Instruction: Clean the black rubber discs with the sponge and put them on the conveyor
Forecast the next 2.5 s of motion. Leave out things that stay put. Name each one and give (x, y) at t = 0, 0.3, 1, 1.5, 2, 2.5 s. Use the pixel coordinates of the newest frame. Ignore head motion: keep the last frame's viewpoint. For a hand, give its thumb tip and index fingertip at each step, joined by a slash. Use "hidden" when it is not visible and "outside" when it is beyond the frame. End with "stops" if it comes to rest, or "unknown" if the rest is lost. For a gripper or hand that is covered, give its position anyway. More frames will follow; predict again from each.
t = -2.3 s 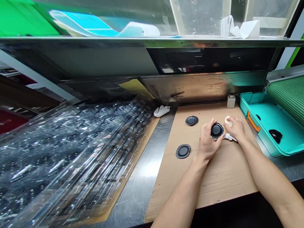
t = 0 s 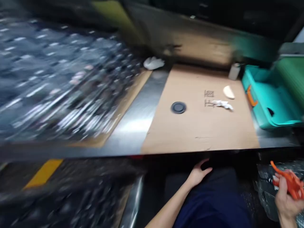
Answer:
black rubber disc: (206, 165) (204, 163) (201, 163) (200, 164) (205, 166) (201, 167)
orange air blow gun: hidden (229, 199) (219, 186) (214, 187) (223, 181) (218, 185)
left hand: (211, 169)/(210, 161) (209, 163)/(208, 156) (203, 155)/(204, 155) (201, 154)/(202, 156) (210, 169)/(209, 159) (204, 158)/(203, 159)

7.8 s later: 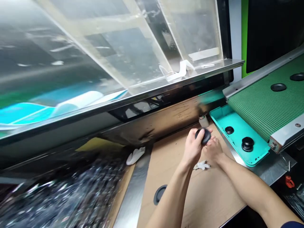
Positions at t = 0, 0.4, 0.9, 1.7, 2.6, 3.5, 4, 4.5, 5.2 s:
black rubber disc: (203, 136) (184, 161) (185, 160) (186, 159) (188, 159) (189, 160) (186, 161) (178, 161) (184, 161)
cream half-round sponge: hidden (188, 152) (179, 161) (186, 151) (190, 160) (187, 154) (196, 143) (202, 148) (202, 148)
small white cloth: (202, 166) (202, 166) (202, 166) (202, 166) (202, 166) (202, 166) (202, 166) (205, 152) (191, 161)
left hand: (207, 129)/(202, 133) (176, 156)/(186, 151) (180, 155)/(187, 148) (182, 156)/(186, 150) (183, 156)/(188, 153) (183, 157)/(188, 153) (179, 158)/(186, 154) (170, 158)/(178, 153) (178, 156)/(185, 152)
right hand: (205, 145)/(205, 144) (187, 156)/(188, 148) (182, 161)/(180, 153) (188, 155)/(191, 152) (192, 157)/(193, 155) (189, 157)/(194, 153) (199, 139)/(203, 134) (201, 152)/(203, 148) (187, 165)/(187, 166)

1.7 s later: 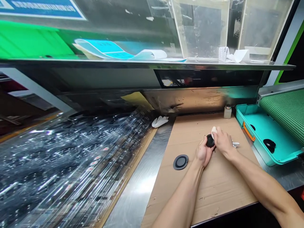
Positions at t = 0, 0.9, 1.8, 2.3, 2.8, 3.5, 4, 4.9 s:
black rubber disc: (210, 141) (211, 141) (210, 143) (209, 143) (202, 140) (207, 142) (207, 143) (210, 142)
cream half-round sponge: (214, 132) (216, 141) (213, 136) (227, 128) (231, 133) stops
small white cloth: (235, 144) (235, 144) (235, 144) (235, 144) (221, 143) (207, 146) (207, 137) (214, 137)
left hand: (207, 136)/(212, 133) (207, 136)/(212, 136) (205, 138)/(211, 136) (203, 137)/(211, 136) (196, 134)/(203, 132) (202, 136)/(210, 134) (203, 136)/(210, 134) (205, 137)/(211, 134)
right hand: (213, 137)/(214, 136) (216, 141)/(216, 139) (212, 140)/(215, 138) (228, 125)/(229, 124) (224, 139)/(224, 137) (210, 146)/(208, 147) (210, 142)/(207, 138) (214, 139)/(214, 139)

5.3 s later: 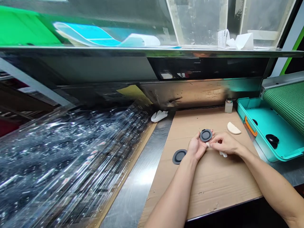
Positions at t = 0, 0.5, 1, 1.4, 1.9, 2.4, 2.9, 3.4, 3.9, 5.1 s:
black rubber disc: (206, 135) (201, 135) (208, 141) (212, 143) (215, 143) (216, 145) (216, 144) (201, 137) (206, 133) (213, 136)
cream half-round sponge: (234, 129) (234, 129) (234, 129) (234, 129) (234, 129) (234, 129) (234, 129) (234, 129) (202, 140) (227, 127)
small white cloth: (216, 149) (219, 141) (215, 136) hidden hidden hidden hidden (230, 146) stops
left hand: (200, 131)/(209, 128) (195, 129)/(204, 127) (205, 132)/(214, 135) (208, 130)/(217, 141) (214, 133)/(218, 147) (215, 135)/(218, 147) (215, 135)/(218, 144) (197, 133)/(205, 132) (201, 131)/(206, 128) (222, 142)/(205, 123)
right hand: (212, 145)/(213, 150) (212, 141)/(212, 140) (215, 134)/(214, 136) (216, 137)/(217, 144) (219, 140)/(221, 145) (220, 141)/(222, 147) (220, 141)/(221, 147) (217, 136)/(219, 140) (206, 144)/(203, 140) (226, 130)/(225, 126)

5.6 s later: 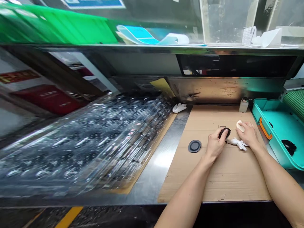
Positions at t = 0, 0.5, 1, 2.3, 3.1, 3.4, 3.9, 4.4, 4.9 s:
black rubber disc: (224, 133) (188, 148) (194, 150) hidden (191, 149) stops
black rubber disc: hidden hidden outside outside (220, 129) (217, 131) (219, 130) (218, 130) (221, 131)
cream half-round sponge: (240, 126) (239, 127) (239, 127) hidden (218, 133) (221, 128) (229, 126) (225, 133) (225, 130)
left hand: (229, 134)/(229, 132) (194, 143)/(189, 142) (200, 154)/(200, 143) outside/(302, 100) (217, 125)/(221, 125) (217, 125)/(221, 125) (215, 124)/(219, 124) (216, 124)/(223, 123) (217, 126)/(224, 125)
right hand: (238, 129)/(238, 125) (237, 129)/(236, 125) (235, 130)/(236, 128) (234, 131)/(235, 126) (218, 138)/(216, 131) (220, 134)/(219, 129) (227, 131)/(229, 120) (222, 136)/(222, 128) (225, 131)/(224, 126)

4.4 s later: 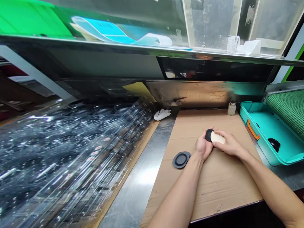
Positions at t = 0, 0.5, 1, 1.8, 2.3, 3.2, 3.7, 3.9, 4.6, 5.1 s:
black rubber disc: (209, 135) (213, 136) (212, 137) (210, 140) (209, 140) (208, 134) (210, 138) (215, 140) (218, 144) (212, 141)
cream half-round sponge: (218, 137) (217, 135) (218, 138) (213, 136) (212, 136) (231, 129) (235, 131) stops
small white cloth: (237, 149) (237, 149) (237, 149) (237, 149) (237, 149) (237, 149) (220, 136) (219, 134) (218, 136) (220, 138)
left hand: (207, 129)/(214, 128) (208, 130)/(215, 129) (208, 130)/(215, 129) (209, 132)/(216, 130) (209, 133)/(217, 129) (203, 130)/(210, 128) (204, 131)/(216, 133) (209, 131)/(220, 136) (216, 131)/(222, 146) (207, 131)/(219, 138)
right hand: (215, 141)/(213, 133) (217, 135)/(215, 131) (215, 137)/(214, 133) (216, 134)/(216, 128) (214, 133)/(216, 125) (226, 142)/(229, 139) (220, 135)/(217, 137) (218, 135)/(216, 135) (219, 139)/(219, 141) (220, 135)/(218, 137)

